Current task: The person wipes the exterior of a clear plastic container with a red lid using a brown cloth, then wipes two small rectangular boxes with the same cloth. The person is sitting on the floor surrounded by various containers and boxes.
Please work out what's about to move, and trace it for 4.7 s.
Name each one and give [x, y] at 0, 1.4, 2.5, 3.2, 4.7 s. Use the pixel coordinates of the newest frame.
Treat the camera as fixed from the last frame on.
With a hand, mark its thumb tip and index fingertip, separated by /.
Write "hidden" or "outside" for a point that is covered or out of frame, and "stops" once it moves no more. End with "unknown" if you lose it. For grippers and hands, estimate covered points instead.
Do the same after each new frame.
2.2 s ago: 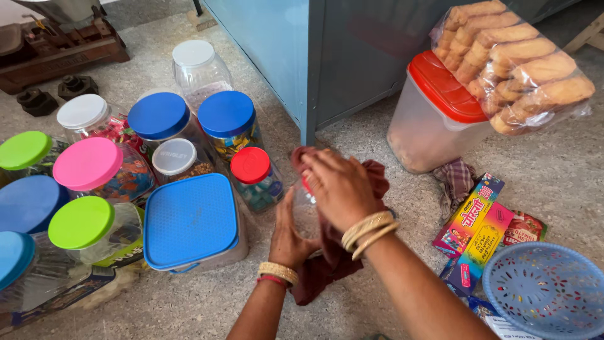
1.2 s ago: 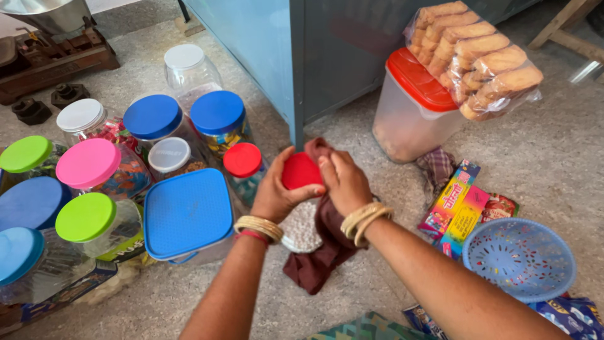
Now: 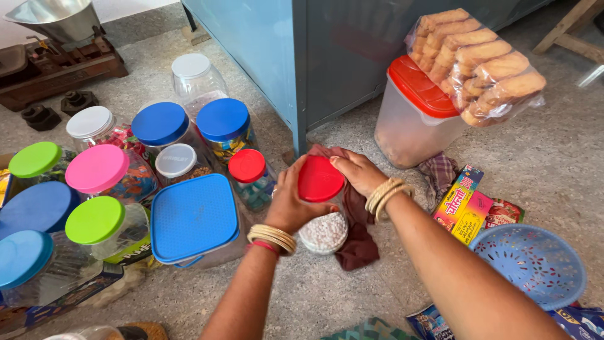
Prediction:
clear plastic jar with red lid and white balls inside: [322, 201] [331, 185] [332, 186] [328, 182] [330, 189]
brown cloth: [357, 227] [348, 155] [351, 141] [355, 135] [338, 145]
left hand: [338, 213]/[302, 154] [353, 186]/[303, 144] [337, 170]/[299, 132] [347, 175]/[306, 143] [347, 209]/[319, 150]
right hand: [332, 156]/[325, 149] [345, 166]/[346, 153] [325, 160]/[323, 152] [317, 150]/[325, 133] [344, 155]/[344, 148]

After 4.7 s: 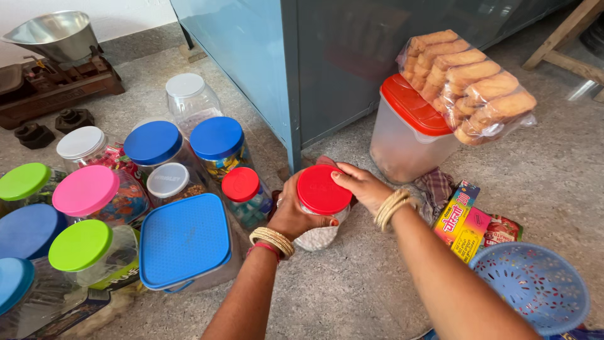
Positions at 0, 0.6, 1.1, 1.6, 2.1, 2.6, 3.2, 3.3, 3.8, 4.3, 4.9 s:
clear plastic jar with red lid and white balls inside: [320, 207] [311, 199] [276, 230] [285, 241] [277, 236] [269, 239] [224, 236] [226, 234] [189, 201] [265, 203] [280, 207]
brown cloth: [327, 162] [341, 174] [284, 179] [282, 191] [300, 199] [300, 227] [292, 262] [293, 262] [251, 217] [322, 240] [328, 220]
left hand: [336, 227]/[308, 168] [331, 198]/[286, 172] [287, 222]/[249, 200] [311, 243]/[260, 212] [276, 224]/[262, 191] [261, 204]/[219, 180] [135, 219]/[160, 154] [137, 195]/[169, 145] [178, 180]/[102, 148] [243, 196]/[215, 136] [290, 207]/[260, 160]
right hand: [333, 172]/[334, 165] [339, 182]/[339, 170] [259, 232]/[254, 227] [292, 185]/[289, 183] [308, 182]/[291, 178] [300, 177]/[277, 161] [264, 172]/[217, 159] [260, 174]/[220, 159] [204, 157]/[208, 122] [301, 121]/[262, 124] [280, 146]/[275, 153]

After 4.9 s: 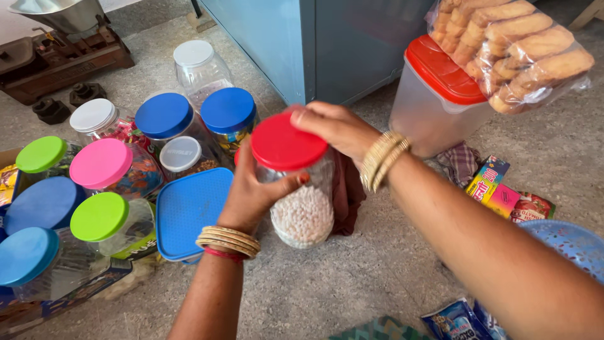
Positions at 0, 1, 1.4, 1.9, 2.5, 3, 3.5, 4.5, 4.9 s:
clear plastic jar with red lid and white balls inside: [295, 179] [307, 206] [305, 212] [305, 197] [325, 196] [318, 199] [308, 201] [296, 156] [298, 158]
brown cloth: [346, 194] [311, 155] [317, 155] [336, 161] [323, 149] [334, 158] [300, 265] [283, 251] [286, 253]
left hand: [306, 179]/[274, 130] [333, 211]/[274, 175] [322, 220]/[285, 169] [328, 188]/[275, 170] [343, 209]/[307, 152] [333, 222]/[288, 157] [330, 201]/[280, 143] [294, 147]/[221, 92] [304, 160]/[225, 87]
right hand: [295, 114]/[289, 123] [308, 169]/[317, 154] [288, 185]/[277, 158] [321, 159]/[331, 151] [333, 155]/[321, 149] [341, 169]/[329, 154] [338, 174]/[322, 162] [370, 160]/[345, 156] [363, 160]/[351, 153]

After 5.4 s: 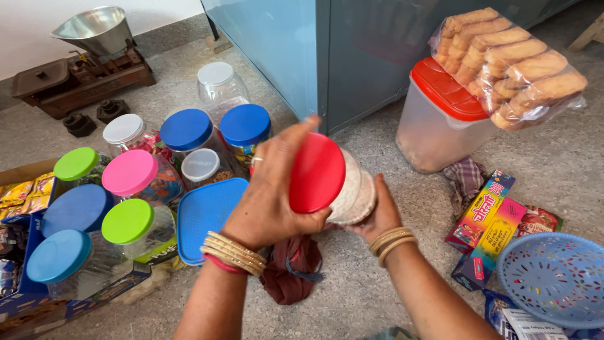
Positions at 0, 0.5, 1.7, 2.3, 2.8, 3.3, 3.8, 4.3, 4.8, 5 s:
clear plastic jar with red lid and white balls inside: [327, 181] [320, 179] [320, 182] [304, 170] [292, 168] [299, 185] [239, 178] [197, 193] [186, 189] [170, 175]
brown cloth: [293, 264] [297, 261] [277, 260] [301, 269] [299, 263] [285, 281] [280, 279] [240, 291] [250, 285] [242, 282]
left hand: [323, 214]/[309, 122] [314, 184]/[279, 131] [350, 199]/[264, 152] [317, 204]/[271, 152] [299, 186]/[264, 150] [292, 216]/[270, 157] [250, 208]/[193, 166] [236, 221]/[157, 180] [154, 240]/[155, 159] [165, 218]/[123, 161]
right hand: [381, 175]/[357, 179] [381, 177]/[364, 175] [358, 196]/[343, 197] [354, 170]/[327, 178] [322, 167]/[323, 132] [349, 129]/[308, 119] [290, 181]/[271, 173] [214, 181]/[236, 122] [215, 111]/[181, 119] [214, 156]/[188, 155]

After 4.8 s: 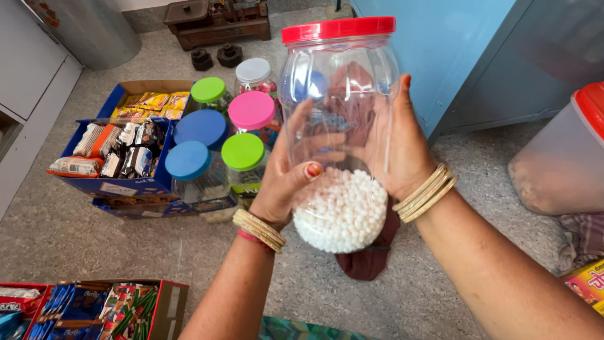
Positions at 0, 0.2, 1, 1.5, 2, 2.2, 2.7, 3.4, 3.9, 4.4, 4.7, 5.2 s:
clear plastic jar with red lid and white balls inside: [340, 134] [326, 118] [334, 140] [351, 210] [348, 223] [341, 226] [342, 223] [330, 246] [328, 221] [331, 228] [334, 226] [338, 233]
brown cloth: [370, 241] [360, 236] [361, 248] [370, 262] [386, 229] [387, 226] [386, 225] [383, 238] [367, 236] [371, 224] [357, 229] [358, 191]
left hand: [319, 168]/[308, 101] [321, 154]/[280, 96] [338, 197]/[304, 132] [343, 262]/[320, 192] [352, 266]/[324, 209] [346, 265]/[323, 209] [360, 258]/[311, 198] [345, 236]/[348, 195] [342, 234]/[312, 171] [350, 241]/[316, 183] [354, 243]/[310, 181] [356, 246]/[314, 191]
right hand: [417, 63]/[347, 69] [388, 109]/[336, 107] [368, 146]/[338, 148] [376, 196]/[353, 200] [375, 204]/[365, 197] [378, 208]/[367, 202] [387, 210]/[373, 203] [321, 217]/[311, 193] [351, 192]/[351, 160] [326, 181]/[326, 171] [346, 192]/[353, 190] [339, 195]/[339, 176]

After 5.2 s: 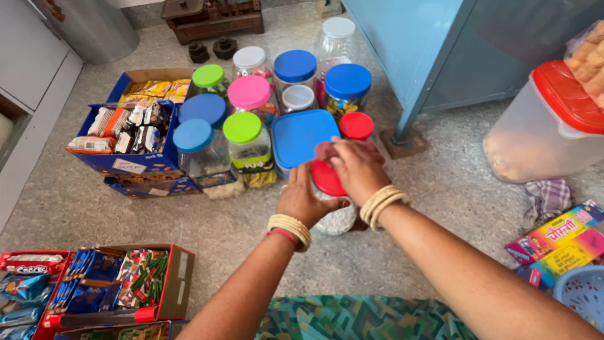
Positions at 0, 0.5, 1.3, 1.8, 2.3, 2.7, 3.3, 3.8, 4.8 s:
clear plastic jar with red lid and white balls inside: [333, 194] [340, 182] [345, 185] [353, 197] [363, 198] [363, 186] [371, 189] [368, 183] [373, 168]
brown cloth: [349, 156] [363, 202] [370, 194] [393, 196] [398, 206] [383, 228] [398, 239] [385, 238] [415, 176]
left hand: [349, 205]/[311, 160] [356, 200]/[320, 147] [362, 201]/[321, 148] [351, 221]/[352, 150] [371, 222]/[364, 154] [359, 200]/[346, 146] [375, 212]/[368, 145] [378, 198]/[351, 142] [386, 163]/[347, 124]
right hand: [333, 160]/[332, 144] [374, 192]/[370, 192] [374, 175]/[372, 163] [371, 164]/[374, 155] [376, 168]/[375, 159] [389, 163]/[395, 159] [380, 150]/[372, 151] [386, 172]/[394, 160] [389, 161]/[394, 141]

